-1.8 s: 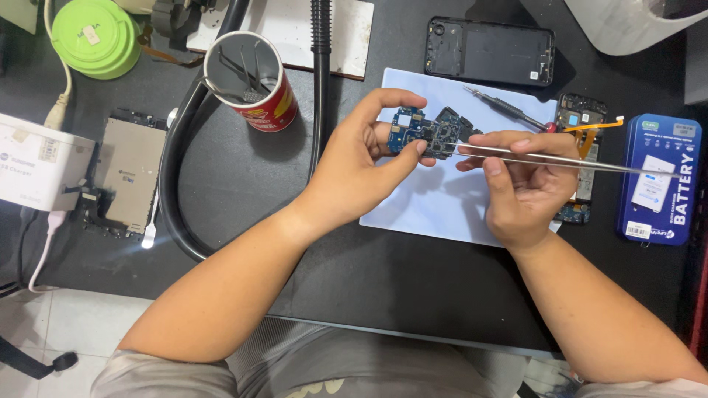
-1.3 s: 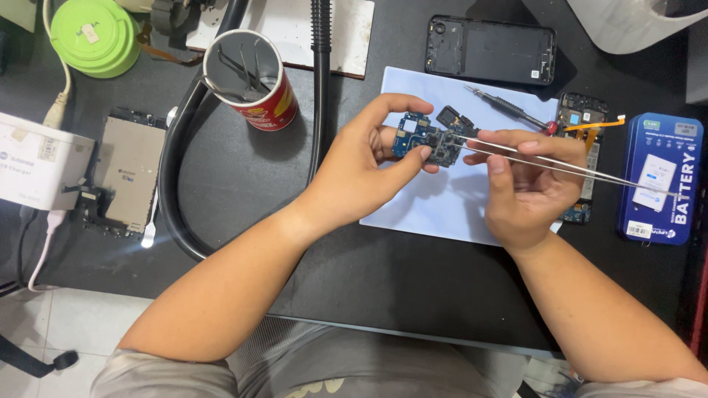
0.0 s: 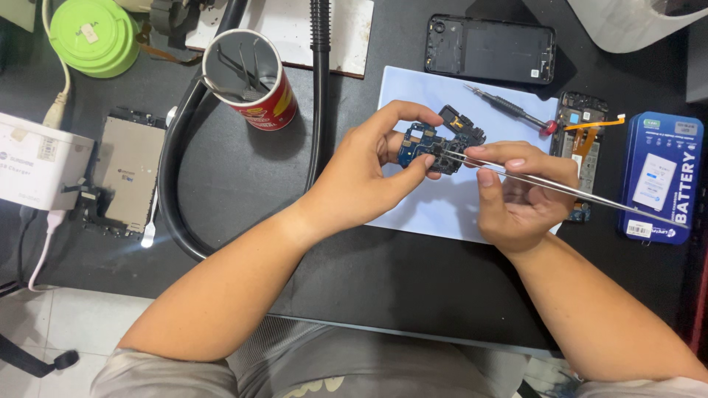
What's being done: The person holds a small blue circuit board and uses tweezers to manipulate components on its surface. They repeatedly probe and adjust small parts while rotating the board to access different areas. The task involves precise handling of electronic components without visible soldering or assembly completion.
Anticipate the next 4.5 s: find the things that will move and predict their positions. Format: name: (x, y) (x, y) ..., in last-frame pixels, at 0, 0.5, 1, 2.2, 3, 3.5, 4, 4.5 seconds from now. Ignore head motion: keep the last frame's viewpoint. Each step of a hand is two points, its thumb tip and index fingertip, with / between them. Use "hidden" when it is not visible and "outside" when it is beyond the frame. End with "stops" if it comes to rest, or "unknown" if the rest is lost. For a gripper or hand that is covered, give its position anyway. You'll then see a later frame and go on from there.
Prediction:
small blue circuit board: (430, 149) (428, 141) (436, 137) (421, 132) (412, 128) (416, 133) stops
long metal tweezers: (562, 189) (571, 192) (578, 150) (598, 175) (527, 191) (520, 193) stops
left hand: (429, 163)/(438, 121) (422, 156)/(426, 112) (421, 138)/(431, 113) (397, 117)/(433, 107) (398, 112)/(428, 105) (401, 116)/(429, 110) stops
right hand: (483, 168)/(518, 159) (488, 168)/(523, 158) (482, 163)/(514, 166) (560, 170)/(536, 151) (473, 171)/(501, 159) (467, 170)/(487, 166) (466, 175)/(489, 168) (468, 176)/(488, 166)

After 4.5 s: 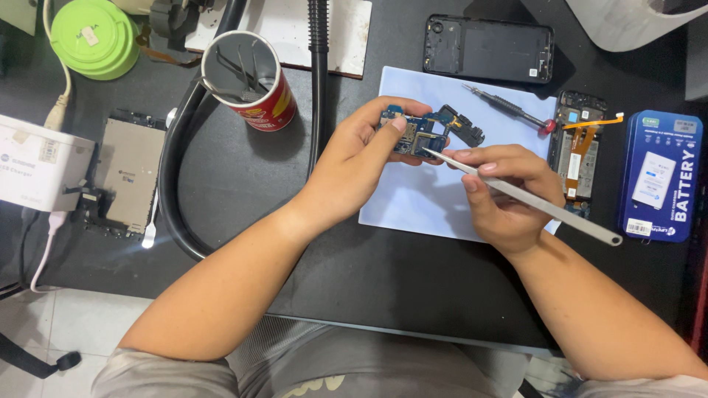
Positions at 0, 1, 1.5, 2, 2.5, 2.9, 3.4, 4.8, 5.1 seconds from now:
small blue circuit board: (415, 134) (415, 136) (413, 135) (413, 135) (396, 109) (400, 117) (400, 120) (397, 150) (396, 151)
long metal tweezers: (522, 196) (522, 175) (528, 177) (533, 173) (546, 154) (535, 149) (538, 154) (517, 181) (516, 182)
left hand: (403, 118)/(428, 110) (403, 116)/(429, 114) (402, 119)/(429, 114) (407, 126)/(427, 117) (390, 105)/(402, 93) (400, 120)/(399, 93) (409, 132)/(404, 100) (399, 149)/(420, 116) (395, 150)/(418, 119)
right hand: (467, 175)/(486, 166) (472, 166)/(484, 150) (478, 167)/(489, 152) (497, 161)/(497, 146) (505, 137)/(511, 130) (491, 135)/(496, 117) (487, 142)/(490, 127) (456, 174)/(457, 161) (455, 175)/(455, 164)

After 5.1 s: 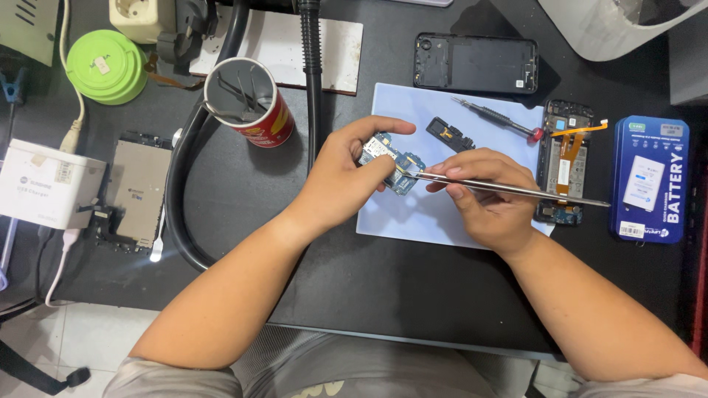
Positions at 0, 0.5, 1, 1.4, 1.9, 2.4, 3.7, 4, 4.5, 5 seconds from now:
small blue circuit board: (391, 163) (390, 156) (398, 137) (402, 141) (403, 147) (403, 150) stops
long metal tweezers: (507, 189) (513, 188) (520, 180) (521, 177) (524, 166) (521, 162) (519, 159) (518, 159) (516, 152) (510, 149)
left hand: (390, 161)/(411, 131) (405, 162)/(405, 130) (412, 168)/(405, 109) (413, 171)/(407, 120) (417, 175)/(411, 129) (417, 175)/(406, 131) (413, 171)/(402, 130) (412, 172)/(402, 133) stops
right hand: (448, 184)/(447, 173) (453, 179)/(452, 170) (466, 169)/(469, 156) (466, 167)/(470, 151) (472, 161)/(472, 150) (473, 158)/(471, 148) (475, 153)/(470, 144) (472, 153)/(468, 147) (473, 149)/(468, 148) (473, 146)/(468, 147)

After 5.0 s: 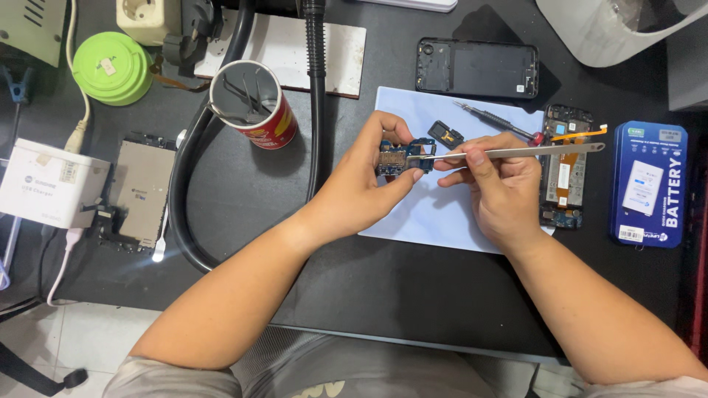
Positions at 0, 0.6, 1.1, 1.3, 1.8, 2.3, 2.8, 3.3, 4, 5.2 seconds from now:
small blue circuit board: (405, 157) (403, 157) (397, 148) (402, 152) (403, 155) (391, 141) (402, 152) (402, 154) (401, 145) (402, 148)
long metal tweezers: (511, 153) (513, 154) (519, 160) (516, 160) (512, 157) (525, 154) (519, 150) (518, 149) (526, 155) (532, 167)
left hand: (418, 173)/(408, 138) (418, 174)/(407, 139) (412, 163)/(397, 131) (416, 168)/(402, 137) (414, 169)/(403, 139) (406, 152)/(400, 124) (415, 158)/(415, 144) (417, 163)/(414, 147) (403, 148)/(412, 126) (409, 150)/(417, 129)
right hand: (474, 150)/(469, 150) (474, 152)/(468, 153) (474, 155)/(471, 146) (470, 155)/(466, 149) (472, 152)/(466, 151) (487, 148)/(480, 143) (489, 145)/(480, 139) (487, 146)/(478, 140) (486, 151)/(484, 141) (477, 160)/(482, 151)

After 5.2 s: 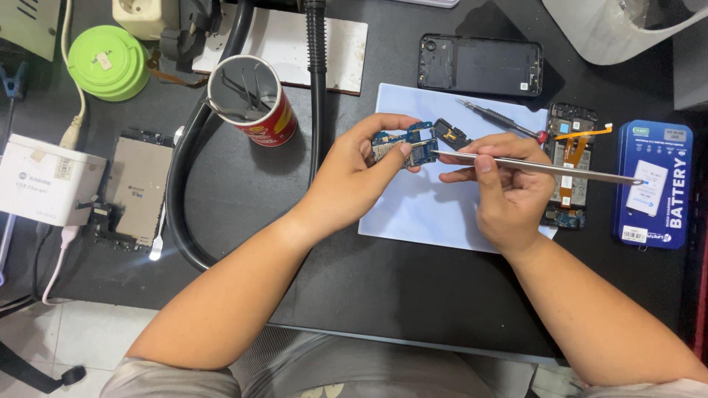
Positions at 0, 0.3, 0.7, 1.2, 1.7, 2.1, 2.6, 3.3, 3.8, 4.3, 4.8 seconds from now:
long metal tweezers: (535, 167) (537, 170) (542, 175) (544, 179) (537, 184) (536, 184) (542, 179) (544, 176) (547, 169) (550, 172) (549, 175)
left hand: (411, 149)/(419, 127) (411, 150)/(420, 128) (411, 153)/(416, 127) (416, 164)/(416, 137) (415, 164)/(416, 138) (415, 165)/(416, 139) (416, 165)/(416, 141) (417, 165)/(418, 140) (416, 156)/(398, 126) (406, 146)/(383, 124) (413, 158)/(414, 139)
right hand: (480, 159)/(485, 150) (477, 161)/(483, 151) (482, 164)/(491, 150) (485, 164)/(501, 149) (477, 167)/(492, 153) (477, 168)/(492, 154) (479, 166)/(494, 153) (482, 163)/(497, 150) (490, 160)/(503, 148) (492, 159)/(506, 147) (491, 160)/(509, 144)

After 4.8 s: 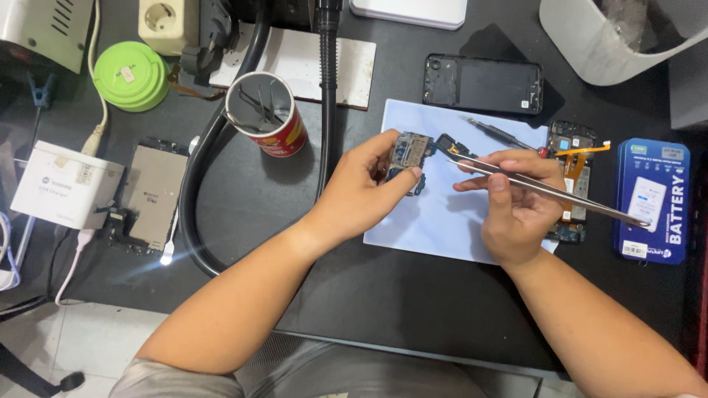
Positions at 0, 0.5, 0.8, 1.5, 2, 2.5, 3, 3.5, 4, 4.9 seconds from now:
small blue circuit board: (408, 163) (409, 170) (412, 174) (410, 163) (412, 173) (411, 183) (408, 187) (406, 186) (406, 187) (408, 165)
long metal tweezers: (550, 190) (543, 207) (545, 204) (542, 210) (553, 210) (541, 222) (538, 226) (538, 222) (537, 220) (529, 175)
left hand: (418, 172)/(419, 153) (421, 176)/(416, 173) (424, 181)/(420, 172) (425, 177)/(421, 169) (425, 177)/(426, 173) (426, 192)/(425, 184) (421, 196)/(420, 190) (420, 196)/(417, 191) (421, 196)/(416, 192) (419, 171)/(414, 167)
right hand: (494, 175)/(511, 160) (482, 188)/(500, 173) (488, 188)/(503, 172) (487, 189)/(505, 176) (494, 190)/(510, 177) (479, 201)/(496, 188) (473, 205)/(490, 193) (474, 203)/(489, 191) (475, 201)/(489, 190) (469, 166)/(478, 153)

